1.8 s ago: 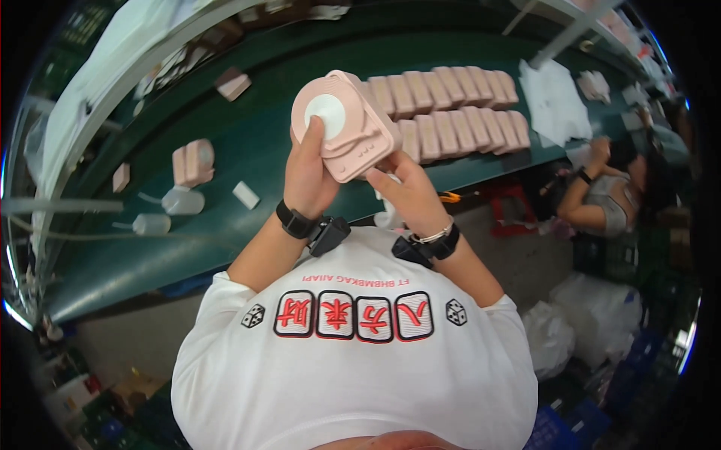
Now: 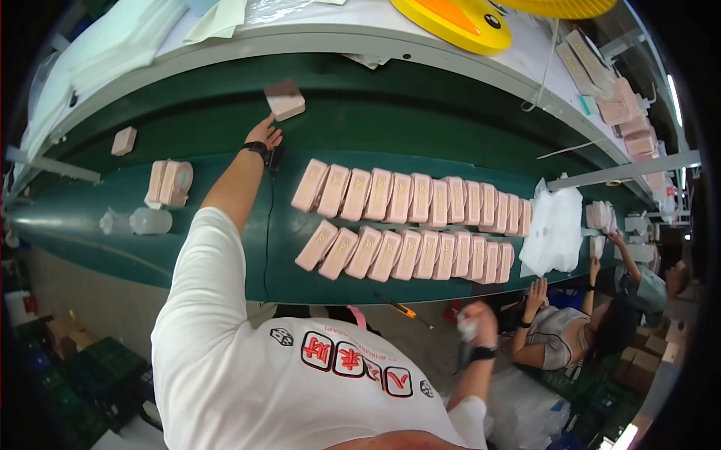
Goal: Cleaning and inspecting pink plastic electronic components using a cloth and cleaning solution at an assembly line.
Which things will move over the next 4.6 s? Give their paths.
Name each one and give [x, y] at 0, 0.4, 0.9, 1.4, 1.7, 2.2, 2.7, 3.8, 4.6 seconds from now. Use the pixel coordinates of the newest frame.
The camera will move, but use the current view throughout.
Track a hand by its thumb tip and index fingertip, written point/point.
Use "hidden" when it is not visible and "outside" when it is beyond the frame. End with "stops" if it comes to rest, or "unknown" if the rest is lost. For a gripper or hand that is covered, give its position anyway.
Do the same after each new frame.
pink plastic device: [285, 99] [291, 97] [223, 239] [188, 315] [176, 339] [175, 329] [183, 317] [200, 298] [292, 300]
white cleaning cloth: [466, 327] [385, 318] [419, 330] hidden hidden hidden hidden [391, 348] [352, 345]
orange air blow gun: [407, 312] [407, 307] [454, 328] [286, 331] [268, 344] [260, 338] [270, 345] [411, 316] hidden
left hand: [273, 115]/[273, 125] [279, 99]/[279, 108] [195, 231]/[211, 222] [167, 316]/[169, 302] [177, 347]/[163, 325] [170, 336]/[176, 329] [165, 329]/[177, 317] [181, 308]/[206, 297] [268, 333]/[268, 294]
right hand: [475, 307]/[473, 310] [390, 307]/[394, 301] [447, 324]/[444, 313] [285, 347]/[301, 338] [266, 360]/[281, 347] [259, 354]/[274, 341] [270, 362]/[284, 350] [399, 313]/[404, 311] [333, 346]/[341, 311]

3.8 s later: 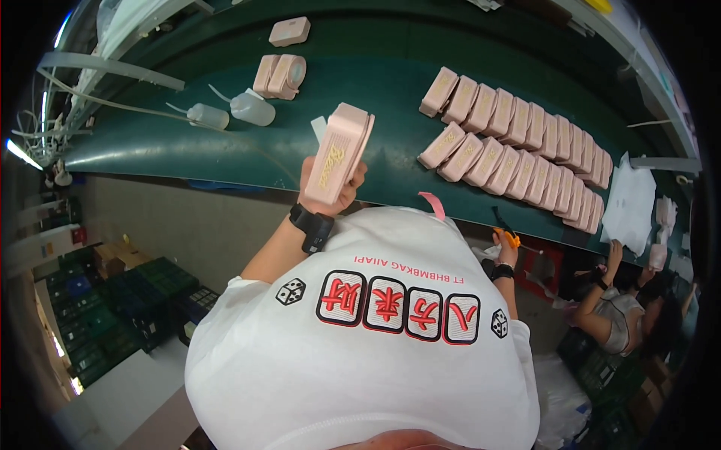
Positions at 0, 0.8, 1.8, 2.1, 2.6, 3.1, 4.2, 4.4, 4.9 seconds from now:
pink plastic device: [340, 154] [445, 164] [473, 134] [489, 133] [563, 183] [617, 236] [603, 215] stops
pink plastic device: [290, 32] [290, 32] [290, 32] [290, 32] [290, 32] [290, 32] [410, 27] [406, 23] [377, 60]
white cleaning cloth: [488, 267] [497, 220] [512, 232] [512, 231] [547, 249] [599, 274] [499, 261] [480, 259] hidden
orange air blow gun: [509, 237] hidden hidden hidden hidden [509, 230] [509, 230] [509, 230] [539, 245]
left hand: [321, 156]/[357, 145] [431, 184]/[449, 134] [469, 144]/[464, 118] [481, 136]/[485, 130] [558, 181]/[559, 164] [488, 150]/[490, 143] [410, 27]/[408, 35] [406, 22]/[403, 26] [354, 62]/[366, 61]
right hand: [502, 230]/[504, 230] [480, 217]/[489, 183] [516, 207]/[513, 196] [520, 197]/[511, 184] [567, 224]/[568, 207] [615, 252]/[621, 253] [491, 269]/[494, 264] [489, 240]/[499, 234] [533, 237]/[532, 236]

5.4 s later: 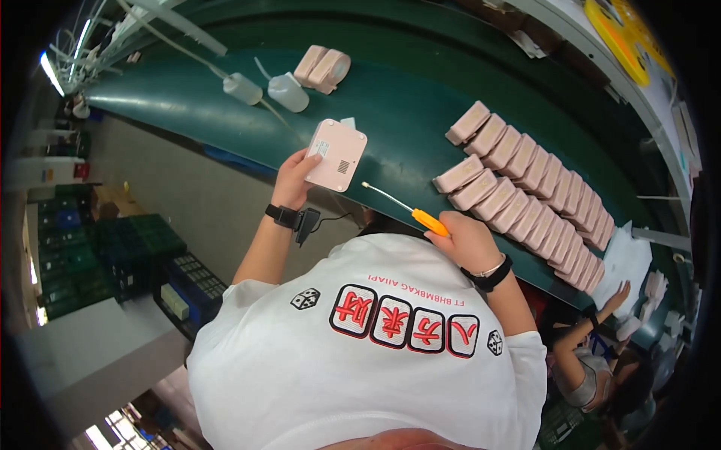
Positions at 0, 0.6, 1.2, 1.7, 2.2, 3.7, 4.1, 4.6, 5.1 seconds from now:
pink plastic device: [335, 155] [292, 178] [329, 165] [360, 171] [356, 157] [355, 165] [329, 153] [300, 173] [322, 190]
white cleaning cloth: hidden hidden hidden hidden [462, 279] [369, 129] [385, 131] [372, 146] [357, 163]
orange air blow gun: [430, 223] [396, 210] [457, 240] [490, 274] [494, 266] stops
small white and green buffing block: [348, 124] [348, 124] [348, 124] [348, 124] [348, 124] [348, 124] [351, 126] [354, 129] [319, 160]
left hand: [317, 156]/[321, 148] [286, 190]/[271, 173] [311, 183]/[315, 167] [355, 187]/[363, 171] [330, 148]/[342, 140] [328, 145]/[341, 122] [291, 130]/[301, 118] [263, 147]/[274, 131] [288, 164]/[304, 146]
right hand: [435, 236]/[446, 229] [398, 222]/[414, 216] [451, 255]/[453, 245] [482, 273]/[489, 267] [479, 264]/[474, 265] [340, 155]/[334, 126] [402, 123]/[404, 121] [344, 136]/[353, 121] [312, 177]/[304, 151]

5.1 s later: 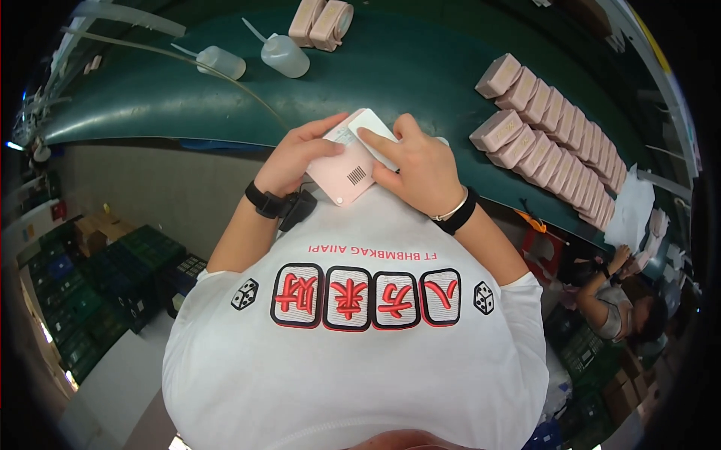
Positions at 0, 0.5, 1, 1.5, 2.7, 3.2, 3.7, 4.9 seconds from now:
pink plastic device: [349, 160] [356, 159] [359, 156] [348, 153] [387, 101] [381, 106] [351, 80] [348, 81]
white cleaning cloth: [442, 142] [427, 122] [412, 102] [396, 83] [496, 117] [473, 121] [447, 134] [469, 227]
small white and green buffing block: [373, 135] [384, 110] [406, 79] [421, 100] stops
left hand: [340, 147]/[349, 120] [355, 143]/[366, 118] [355, 146]/[367, 120] [350, 124]/[361, 110] [386, 134]/[391, 77] [386, 140]/[387, 82] [358, 100]/[374, 65] [369, 87]/[420, 95]
right hand: [381, 162]/[366, 130] [392, 145]/[381, 114] [418, 91]/[417, 79] [385, 125]/[366, 101] [497, 141]/[509, 115] [480, 144]/[483, 116] [476, 132]/[461, 116] [477, 203]/[470, 206]

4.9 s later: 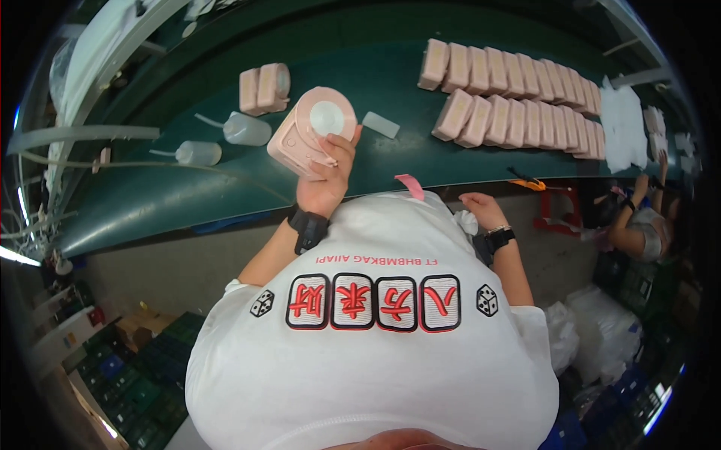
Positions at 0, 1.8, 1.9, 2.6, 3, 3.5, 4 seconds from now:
pink plastic device: [312, 133] [613, 151] [613, 151] hidden hidden hidden hidden
white cleaning cloth: [466, 222] [597, 175] [598, 175] [478, 120] [414, 143] [403, 138] [414, 130]
large translucent squeeze bottle: [247, 129] [247, 129] [247, 129] [247, 129] [247, 129] [247, 129] [291, 145]
left hand: [314, 140]/[356, 128] [472, 133]/[468, 129] [472, 133]/[468, 130] [462, 131]/[461, 114] [404, 141]/[407, 125] [270, 138]/[242, 153] [293, 155]/[278, 135]
right hand: [466, 196]/[461, 202] [607, 162]/[610, 162] [609, 164]/[611, 165] [513, 128]/[511, 108] [425, 151]/[411, 133] [408, 145]/[402, 132] [406, 116]/[407, 106]

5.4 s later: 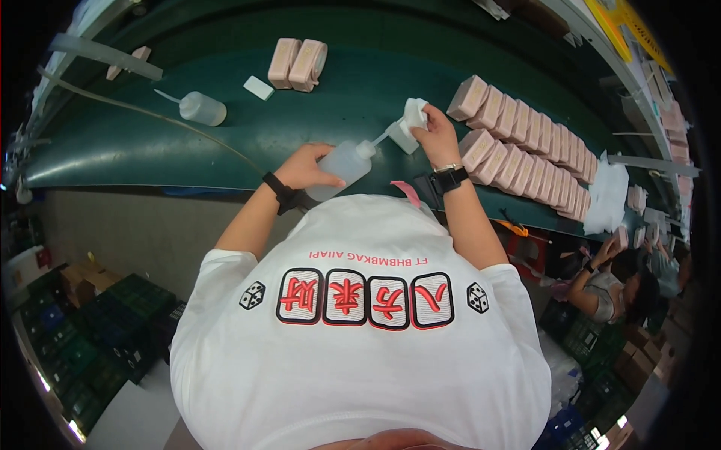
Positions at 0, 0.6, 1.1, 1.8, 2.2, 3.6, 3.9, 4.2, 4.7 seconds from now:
pink plastic device: [308, 64] [308, 64] [306, 62] [321, 72] [414, 75] [429, 136] [424, 126] [395, 113] [401, 114]
white cleaning cloth: [410, 123] [460, 149] [479, 172] [508, 186] [563, 156] [572, 156] [544, 172] [494, 222] [543, 119]
large translucent squeeze bottle: [340, 170] [237, 116] stops
left hand: [340, 184]/[339, 163] [256, 116]/[226, 119] [351, 47]/[336, 18] [346, 73]/[340, 39] [472, 117]/[466, 64] [484, 120]/[506, 126] [480, 116]/[503, 123] [465, 114]/[500, 125] [498, 118]/[555, 144]
right hand: [411, 129]/[415, 106] [458, 151]/[460, 136] [481, 168]/[482, 160] [509, 184]/[510, 175] [562, 171]/[565, 155] [591, 168]/[569, 133] [537, 215]/[542, 167] [496, 238]/[504, 228] [525, 178]/[539, 122]

